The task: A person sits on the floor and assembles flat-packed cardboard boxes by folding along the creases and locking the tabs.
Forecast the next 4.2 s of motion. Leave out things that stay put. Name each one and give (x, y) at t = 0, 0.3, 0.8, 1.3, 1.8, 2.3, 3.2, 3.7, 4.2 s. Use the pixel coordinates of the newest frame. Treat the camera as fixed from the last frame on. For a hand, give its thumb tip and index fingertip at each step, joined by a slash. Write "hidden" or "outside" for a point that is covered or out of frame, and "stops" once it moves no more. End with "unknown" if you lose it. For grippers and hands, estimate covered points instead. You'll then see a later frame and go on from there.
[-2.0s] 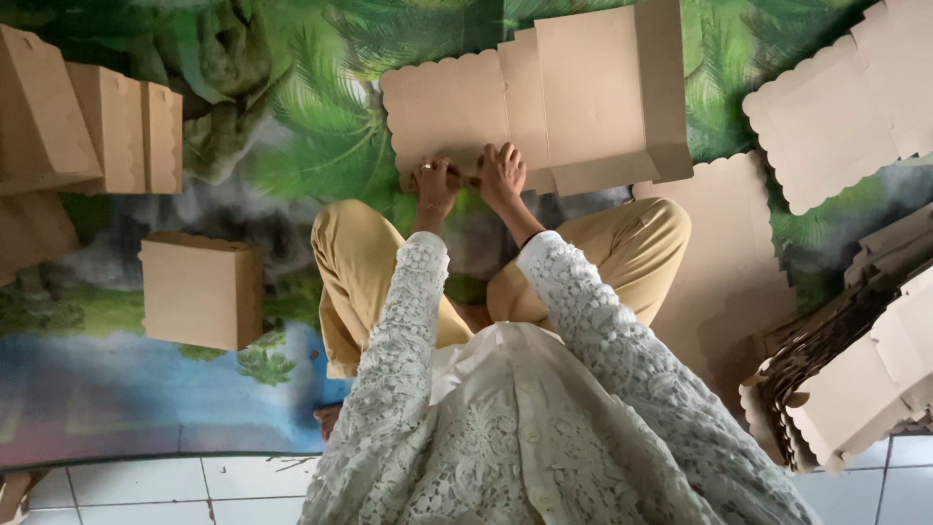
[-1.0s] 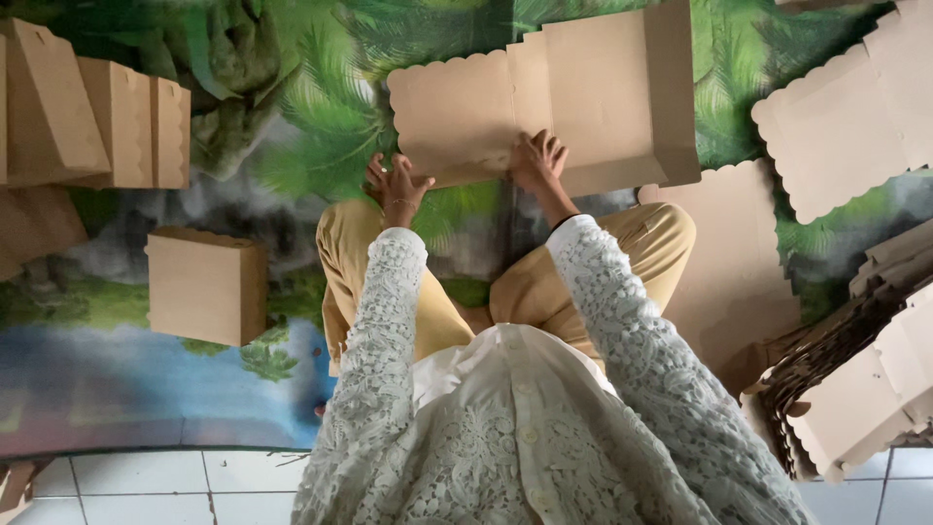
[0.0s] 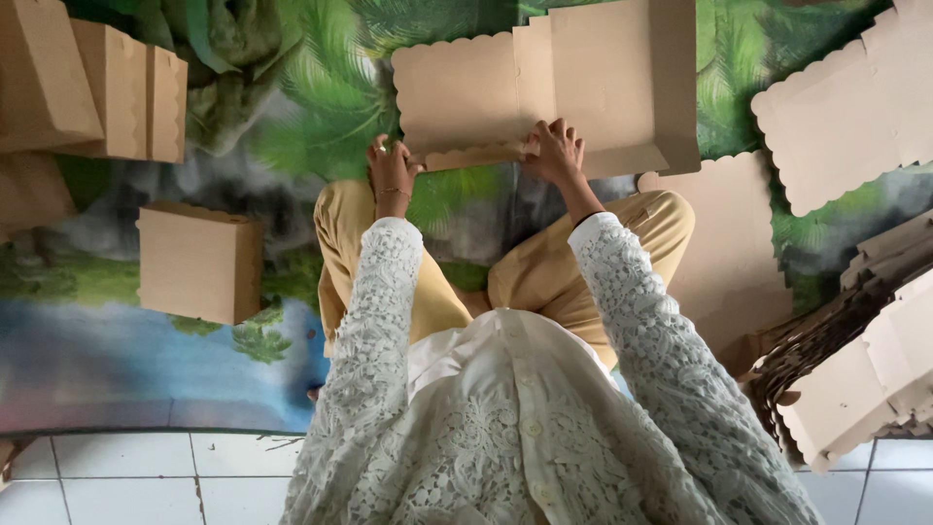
flat brown cardboard box blank with scalloped lid: (550, 88) (551, 87) (551, 91) (553, 92) (558, 96) (556, 78) (514, 73) (512, 75) (511, 60)
left hand: (419, 166)/(405, 158) (423, 169)/(412, 168) (423, 173)/(412, 168) (416, 173)/(404, 167) (423, 133)/(405, 142) (445, 143)/(437, 137) (487, 203)/(495, 190) (493, 194)/(498, 190) (489, 186)/(495, 157)
right hand: (526, 158)/(535, 133) (525, 156)/(536, 135) (526, 162)/(537, 139) (525, 160)/(536, 132) (474, 191)/(473, 189) (475, 210)/(474, 199) (535, 195)/(534, 192) (542, 187)/(536, 187) (550, 171)/(548, 163)

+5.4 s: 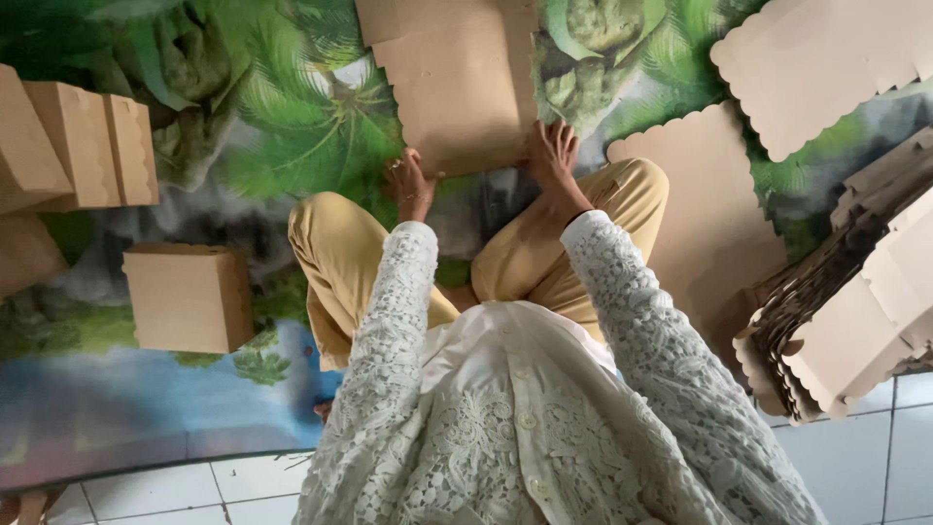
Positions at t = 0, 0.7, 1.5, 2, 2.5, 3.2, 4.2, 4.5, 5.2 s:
flat brown cardboard box blank with scalloped lid: (452, 41) (451, 41) (453, 70) (344, 101) (363, 120) (364, 111) (363, 116) (359, 115) (355, 121)
left hand: (444, 174)/(417, 160) (426, 176)/(413, 165) (447, 130)/(439, 145) (422, 156)/(421, 153) (470, 178)/(475, 160) (492, 174)/(494, 156) stops
right hand: (520, 141)/(539, 128) (526, 158)/(537, 123) (489, 212)/(483, 215) (499, 188)/(501, 182) (514, 163)/(517, 150) (517, 154)/(514, 139) (516, 135)/(520, 125) (504, 142)/(514, 128) (504, 150)/(515, 117)

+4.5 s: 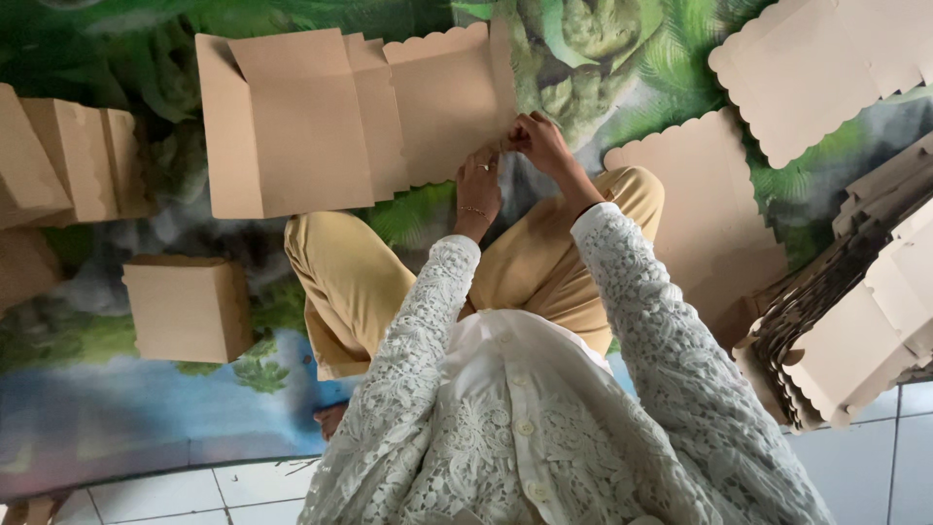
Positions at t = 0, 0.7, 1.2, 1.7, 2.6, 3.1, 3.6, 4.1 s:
flat brown cardboard box blank with scalloped lid: (357, 120) (353, 125) (360, 119) (362, 118) (368, 118) (370, 120) (376, 110) (376, 112)
left hand: (494, 183)/(495, 156) (492, 179)/(496, 158) (446, 169)/(450, 151) (446, 165)/(447, 160) (417, 174)/(424, 175) (426, 166)/(424, 168) (411, 178)/(410, 168) (426, 169)/(432, 168)
right hand: (503, 145)/(514, 131) (504, 152)/(515, 119) (498, 157)/(505, 132) (484, 161)/(481, 160) (492, 167)/(492, 168) (499, 171)/(492, 160) (486, 171)/(490, 163) (482, 170)/(485, 172)

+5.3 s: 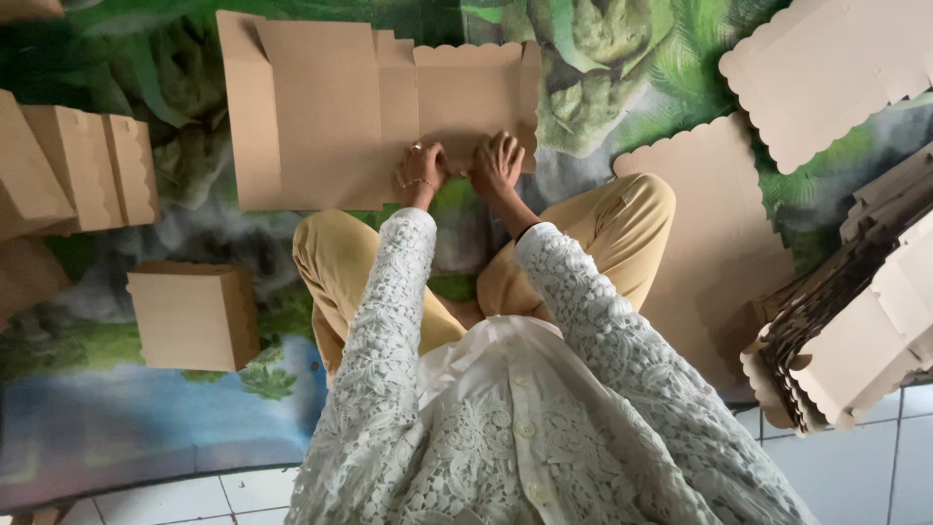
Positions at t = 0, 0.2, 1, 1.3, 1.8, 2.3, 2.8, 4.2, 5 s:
flat brown cardboard box blank with scalloped lid: (380, 114) (381, 112) (384, 110) (393, 109) (442, 103) (441, 108) (443, 107) (443, 103) (492, 75)
left hand: (448, 165)/(442, 162) (450, 168)/(438, 162) (421, 182)/(411, 164) (412, 197)/(411, 165) (453, 189)/(454, 165) (459, 168)/(453, 158) (464, 160)/(453, 142) (439, 161)/(423, 161) (427, 176)/(438, 149)
right hand: (472, 173)/(487, 148) (487, 171)/(507, 134) (469, 168)/(471, 139) (450, 173)/(447, 168) (503, 173)/(496, 169) (503, 178)/(498, 173) (471, 162)/(477, 156) (475, 160)/(479, 130) (511, 149)/(487, 143)

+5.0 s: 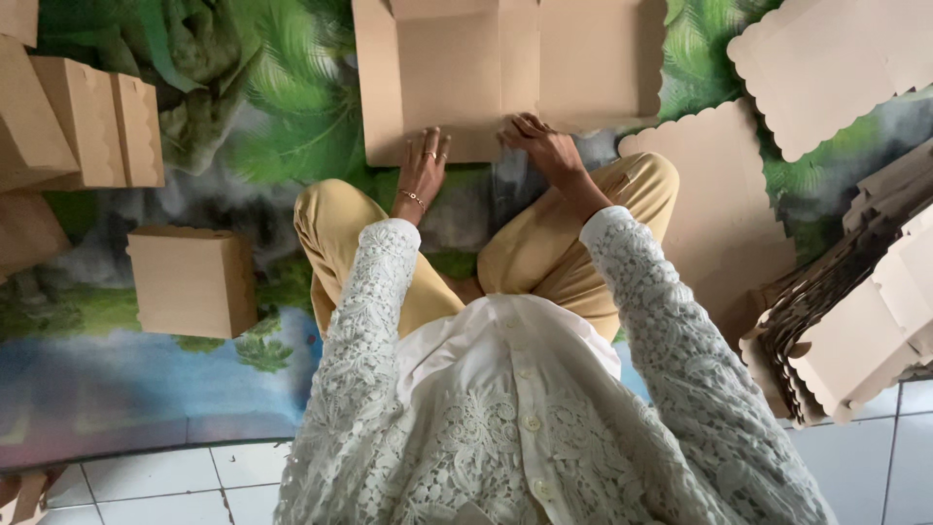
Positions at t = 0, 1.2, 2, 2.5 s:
left hand: (437, 165)/(449, 138) (411, 172)/(410, 153) (431, 143)/(430, 131) (437, 137)/(419, 115)
right hand: (522, 139)/(499, 131) (496, 169)/(489, 141) (489, 130)/(492, 119) (506, 126)/(511, 114)

